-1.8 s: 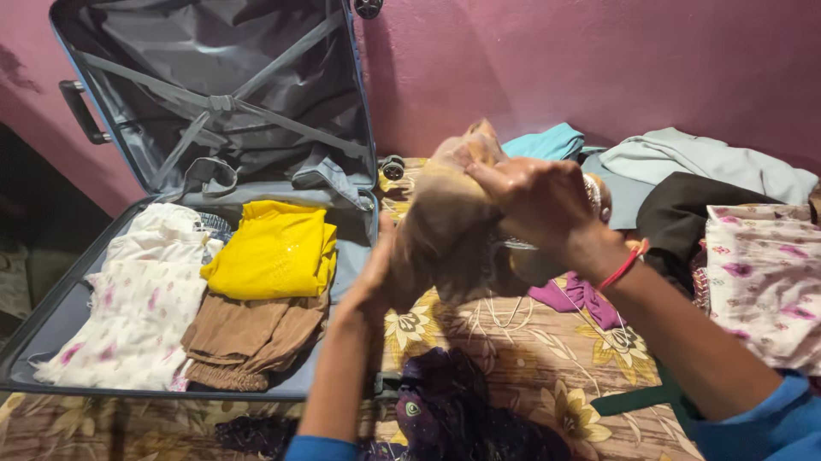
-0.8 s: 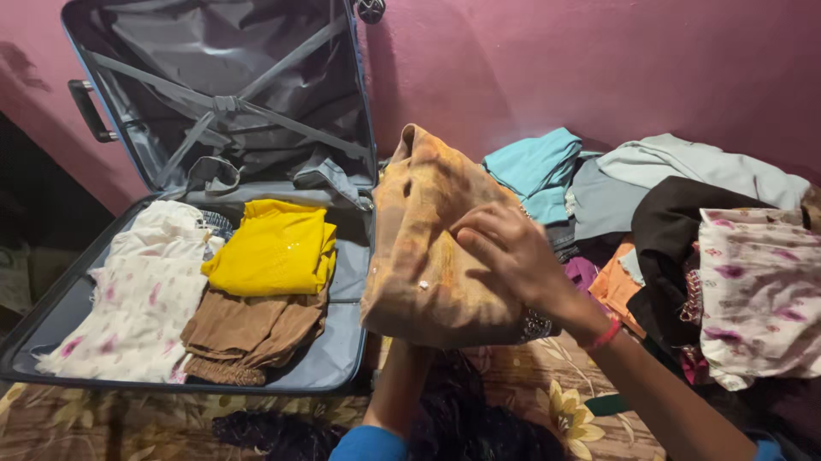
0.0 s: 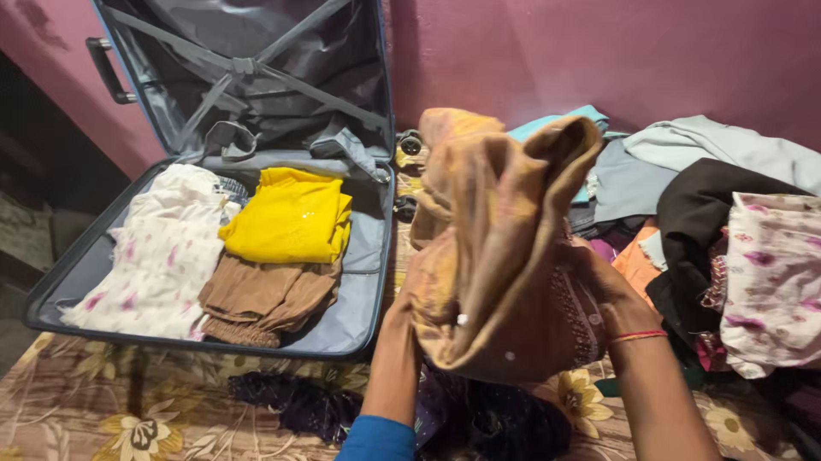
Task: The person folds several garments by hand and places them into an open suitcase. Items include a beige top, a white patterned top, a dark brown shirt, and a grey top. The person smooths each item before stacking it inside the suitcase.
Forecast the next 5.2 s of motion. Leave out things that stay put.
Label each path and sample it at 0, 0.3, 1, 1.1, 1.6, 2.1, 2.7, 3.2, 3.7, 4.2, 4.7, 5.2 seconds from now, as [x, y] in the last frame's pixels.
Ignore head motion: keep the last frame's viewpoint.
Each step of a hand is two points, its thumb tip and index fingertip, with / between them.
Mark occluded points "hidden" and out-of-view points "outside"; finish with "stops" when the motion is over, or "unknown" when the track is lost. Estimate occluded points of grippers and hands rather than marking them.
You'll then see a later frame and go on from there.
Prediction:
beige top with beaded trim: [503, 250] [508, 262] [378, 262] [355, 256] [366, 236] [355, 238] [363, 249] [361, 239] [367, 220] [368, 227] [363, 242] [366, 252]
left hand: [457, 246]/[461, 234] [411, 228]/[430, 228] [318, 242]/[325, 228] [301, 235]/[310, 223] [324, 209]/[335, 208] [315, 223]/[322, 209] [351, 220]/[357, 223] [335, 210]/[353, 219] [370, 197]/[369, 176] [359, 222]/[353, 188] [361, 222]/[354, 193] [363, 233]/[355, 202]
right hand: [555, 242]/[532, 219] [553, 253]/[545, 233] [409, 260]/[416, 230] [389, 254]/[396, 228] [383, 229]/[407, 212] [369, 246]/[377, 234] [383, 221]/[387, 192] [365, 194]/[383, 190] [381, 179]/[398, 173] [352, 207]/[372, 180] [350, 219]/[367, 194] [356, 222]/[369, 208]

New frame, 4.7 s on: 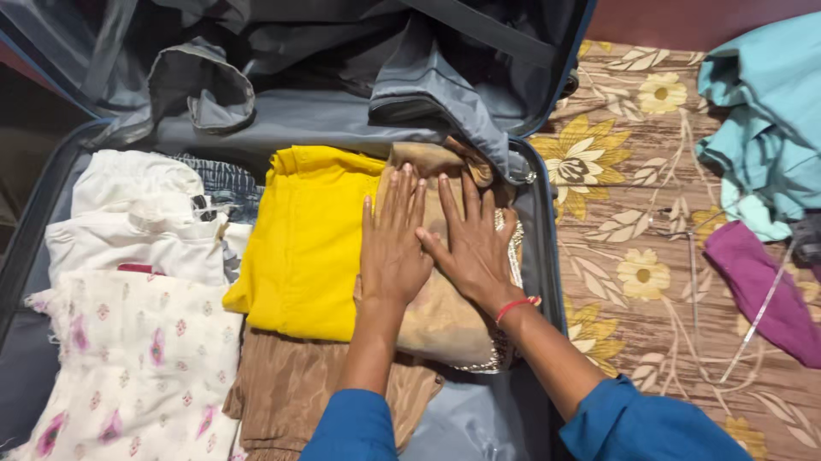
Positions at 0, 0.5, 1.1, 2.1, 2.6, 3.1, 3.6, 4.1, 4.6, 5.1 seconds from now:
beige top with beaded trim: [439, 262] [440, 268] [448, 267] [411, 302] stops
left hand: [435, 232]/[418, 178] [435, 241]/[415, 183] [439, 233]/[407, 179] [509, 378]/[459, 295] unknown
right hand: [418, 232]/[444, 177] [426, 230]/[440, 192] [426, 209]/[421, 177] [542, 419]/[555, 304] unknown

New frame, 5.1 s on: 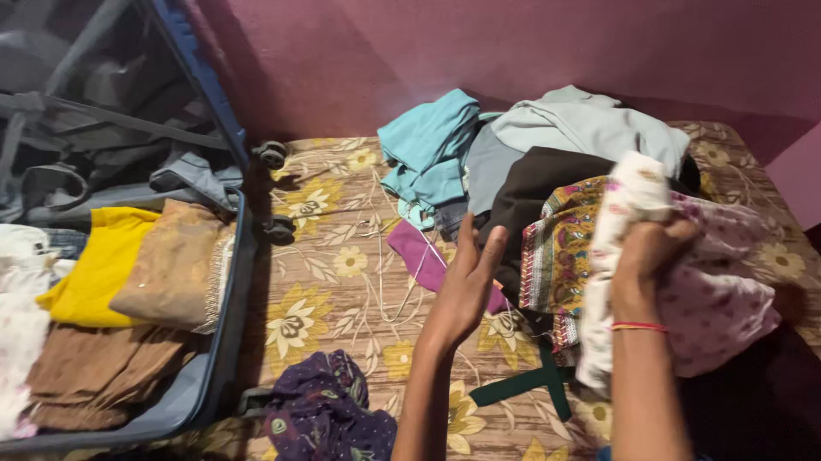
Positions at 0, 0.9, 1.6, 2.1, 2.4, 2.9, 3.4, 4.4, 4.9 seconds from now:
white garment with pink floral print and embroidered border: [661, 269] [367, 331] [216, 371] [224, 322] [324, 288] [273, 305] [233, 273] [325, 352] [313, 330]
left hand: [499, 235]/[466, 216] [326, 317]/[351, 327] [126, 302]/[196, 242] [13, 306]/[121, 240] [268, 370]/[266, 288] [215, 288]/[227, 278] [50, 287]/[96, 220] [285, 294]/[295, 302] [234, 273]/[258, 234]
right hand: [658, 195]/[668, 179] [335, 284]/[311, 264] [307, 312]/[308, 287] [279, 211]/[290, 207] [366, 166]/[355, 190] [276, 226]/[283, 198] [296, 309]/[273, 262] [278, 264]/[303, 220] [298, 243]/[313, 234]

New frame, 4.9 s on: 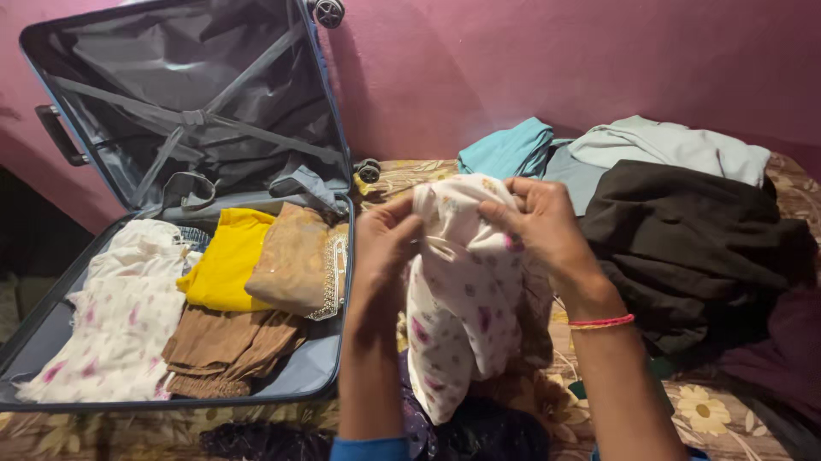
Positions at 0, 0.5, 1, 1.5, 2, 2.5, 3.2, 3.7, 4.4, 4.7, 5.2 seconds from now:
white garment with pink floral print and embroidered border: [467, 288] [461, 275] [438, 324] [448, 299] [436, 279] [469, 300] [448, 280] [467, 288] [482, 305] [455, 254] [459, 265]
left hand: [427, 227]/[446, 197] [370, 226]/[387, 203] [394, 237]/[415, 232] [358, 221]/[384, 194] [391, 217]/[434, 219] [378, 211]/[419, 238] [456, 213]/[444, 158] [401, 289]/[377, 289] [364, 252]/[371, 259] [341, 201]/[360, 190] [402, 295]/[405, 281]
right hand: [480, 204]/[480, 203] [509, 155]/[500, 163] [460, 267]/[463, 290] [446, 235]/[456, 244] [462, 192]/[461, 190] [487, 198]/[485, 204] [449, 243]/[444, 244] [535, 198]/[519, 194] [548, 188]/[547, 203] [563, 171]/[549, 168] [499, 135]/[482, 144]

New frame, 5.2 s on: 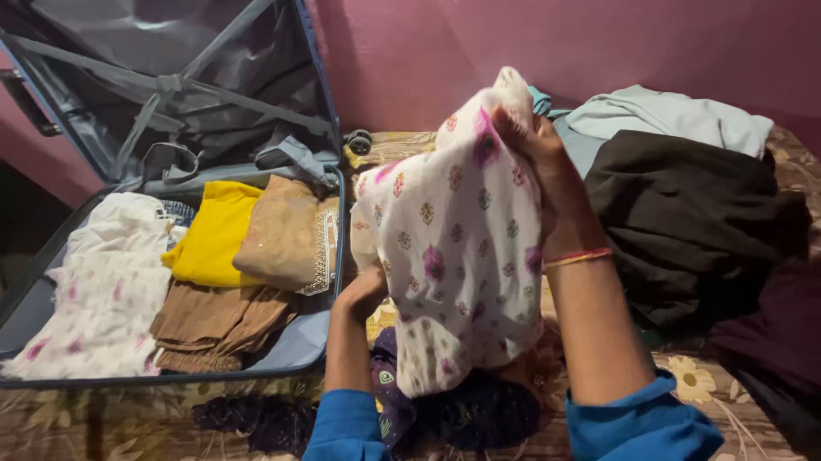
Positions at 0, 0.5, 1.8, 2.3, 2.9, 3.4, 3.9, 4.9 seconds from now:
white garment with pink floral print and embroidered border: [455, 243] [471, 236] [473, 204] [473, 215] [481, 195] [453, 195] [450, 230] [432, 227]
left hand: [397, 274]/[400, 261] [395, 170]/[404, 161] [350, 155]/[321, 111] [381, 239]/[382, 211] [465, 185]/[470, 174] [392, 53]/[414, 59] [466, 211]/[414, 125] [434, 106]/[430, 80]
right hand: [501, 106]/[483, 115] [520, 70]/[518, 84] [513, 59]/[498, 76] [507, 70]/[524, 102] [488, 58]/[485, 85] [490, 231]/[487, 214] [476, 83]/[456, 94] [438, 105]/[445, 76]

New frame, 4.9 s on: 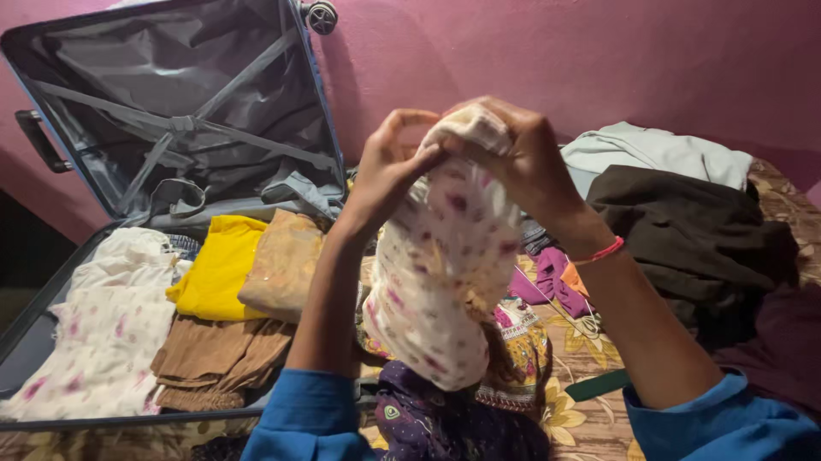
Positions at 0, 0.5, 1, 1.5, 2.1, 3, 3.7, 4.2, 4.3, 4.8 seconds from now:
white garment with pink floral print and embroidered border: [443, 262] [466, 225] [442, 223] [438, 186] [436, 150] [449, 179] [458, 183] [471, 158] [463, 157] [444, 148]
left hand: [443, 146]/[438, 121] [403, 230]/[401, 228] [419, 123]/[414, 103] [446, 2]/outside [393, 8]/outside [417, 51]/[392, 42] [437, 86]/[410, 87] [428, 142]/[426, 141] [394, 133]/[401, 133] [374, 104]/[376, 137]
right hand: [448, 146]/[453, 119] [521, 79]/[540, 86] [457, 82]/[479, 78] outside outside [429, 24]/outside [443, 6]/outside outside outside outside

